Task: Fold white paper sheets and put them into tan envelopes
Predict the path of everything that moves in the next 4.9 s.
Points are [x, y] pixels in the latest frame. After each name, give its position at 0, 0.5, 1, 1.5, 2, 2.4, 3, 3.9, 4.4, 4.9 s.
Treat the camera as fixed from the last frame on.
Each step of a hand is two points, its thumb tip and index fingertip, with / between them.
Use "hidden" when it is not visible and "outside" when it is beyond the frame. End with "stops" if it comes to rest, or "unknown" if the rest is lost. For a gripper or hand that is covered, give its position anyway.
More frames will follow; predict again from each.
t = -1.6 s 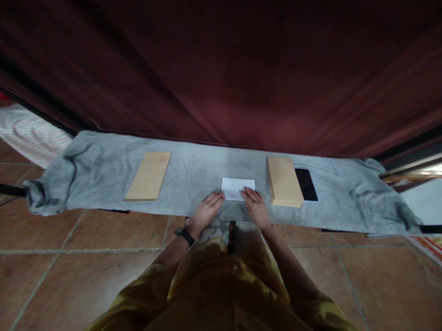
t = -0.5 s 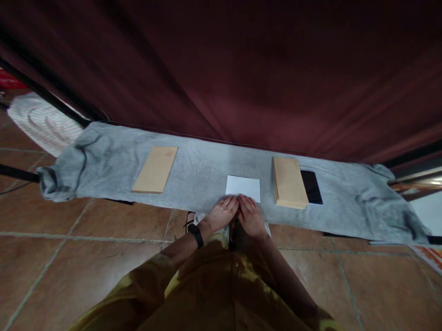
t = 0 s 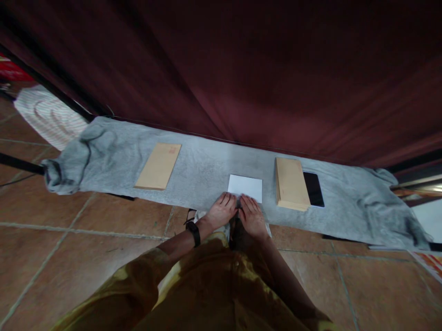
left hand: [236, 210]/[237, 199] [235, 211]/[234, 199] [230, 210]/[233, 199] [233, 212]/[232, 198] [231, 210]/[230, 196] [236, 204]/[236, 191] [239, 195]/[237, 182] stops
right hand: [240, 211]/[239, 199] [242, 212]/[240, 200] [233, 207]/[231, 195] [238, 208]/[236, 196] [250, 210]/[249, 197] [251, 210]/[251, 197] [251, 209]/[251, 197] [247, 192]/[247, 183] [254, 190]/[254, 180] [250, 194]/[254, 183]

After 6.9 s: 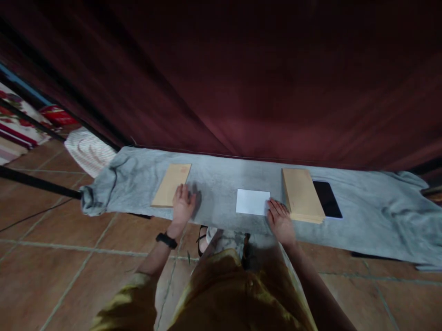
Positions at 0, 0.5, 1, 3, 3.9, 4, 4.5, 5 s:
tan envelope: [172, 185] [173, 185] [175, 183] [214, 200] [215, 203] [216, 202] [217, 204] [216, 205]
left hand: [194, 195]/[189, 185] [172, 200]/[156, 194] [172, 194]/[169, 192] [231, 223]/[226, 223] [222, 226]/[231, 192] [222, 225]/[232, 192] [223, 215]/[235, 193] [222, 227]/[230, 194]
right hand: [269, 213]/[267, 202] [267, 213]/[267, 202] [268, 213]/[267, 202] [238, 208]/[235, 205] [242, 214]/[238, 210] [242, 215]/[239, 208] stops

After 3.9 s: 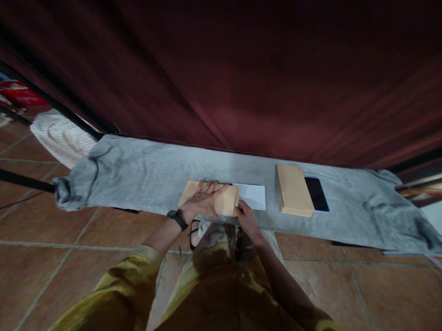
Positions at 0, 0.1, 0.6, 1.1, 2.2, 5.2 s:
left hand: [215, 220]/[225, 187] [216, 219]/[226, 187] [216, 209]/[229, 187] [215, 221]/[224, 189] [214, 217]/[225, 187] [219, 219]/[234, 194]

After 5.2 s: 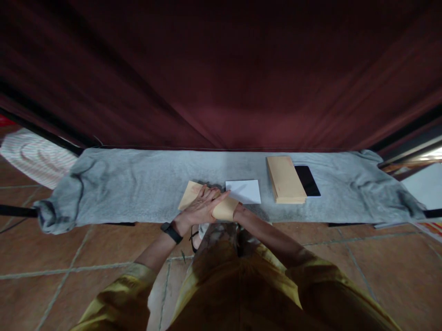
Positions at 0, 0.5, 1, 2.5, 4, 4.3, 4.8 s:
tan envelope: [209, 202] [209, 203] [209, 203] [206, 199] [202, 196] [198, 195] [195, 198]
left hand: [217, 218]/[228, 192] [208, 218]/[218, 189] [205, 218]/[214, 188] [220, 213]/[225, 186] [215, 207]/[229, 186] [212, 207]/[218, 179] [207, 209]/[211, 179]

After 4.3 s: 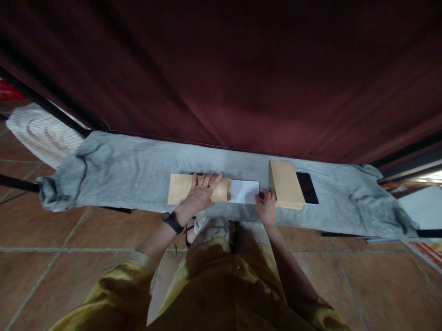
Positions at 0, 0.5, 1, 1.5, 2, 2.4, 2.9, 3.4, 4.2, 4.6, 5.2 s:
folded white paper sheet: [243, 192] [242, 191] [242, 191] [251, 184] [244, 191] [242, 191] [243, 189] [238, 190] [235, 192] [231, 193] [231, 194]
right hand: [257, 195]/[261, 190] [251, 194]/[259, 191] [253, 192]/[258, 194] [264, 189]/[267, 193] [255, 194]/[252, 195] [254, 192]/[251, 196] [254, 190]/[253, 195] [246, 192]/[243, 196] [239, 194]/[237, 197] [232, 195]/[229, 198] [230, 196]/[228, 200]

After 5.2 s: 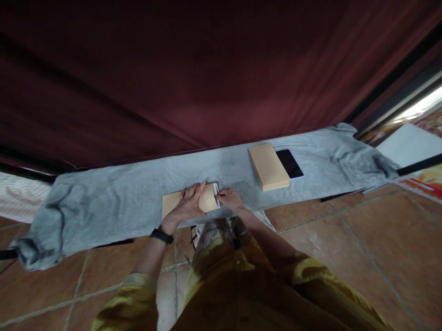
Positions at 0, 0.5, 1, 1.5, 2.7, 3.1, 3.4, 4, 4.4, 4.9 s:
tan envelope: [191, 202] [190, 203] [191, 202] [191, 202] [191, 205] [192, 204] [192, 204] [222, 167] [223, 176] [225, 180]
left hand: [204, 215]/[204, 183] [204, 215]/[204, 184] [205, 215]/[206, 185] [205, 215]/[206, 185] [209, 215]/[210, 197] [209, 214]/[212, 200] [209, 215]/[214, 203] [205, 207]/[205, 191] [218, 211]/[220, 194] [223, 209]/[226, 200]
right hand: [217, 197]/[216, 201] [218, 199]/[216, 202] [215, 195]/[217, 197] [216, 196]/[217, 198] [219, 195]/[219, 196] [219, 186]/[218, 186] [214, 186]/[213, 184] [229, 183]/[234, 185] [233, 195]/[237, 196] [243, 198]/[241, 193]

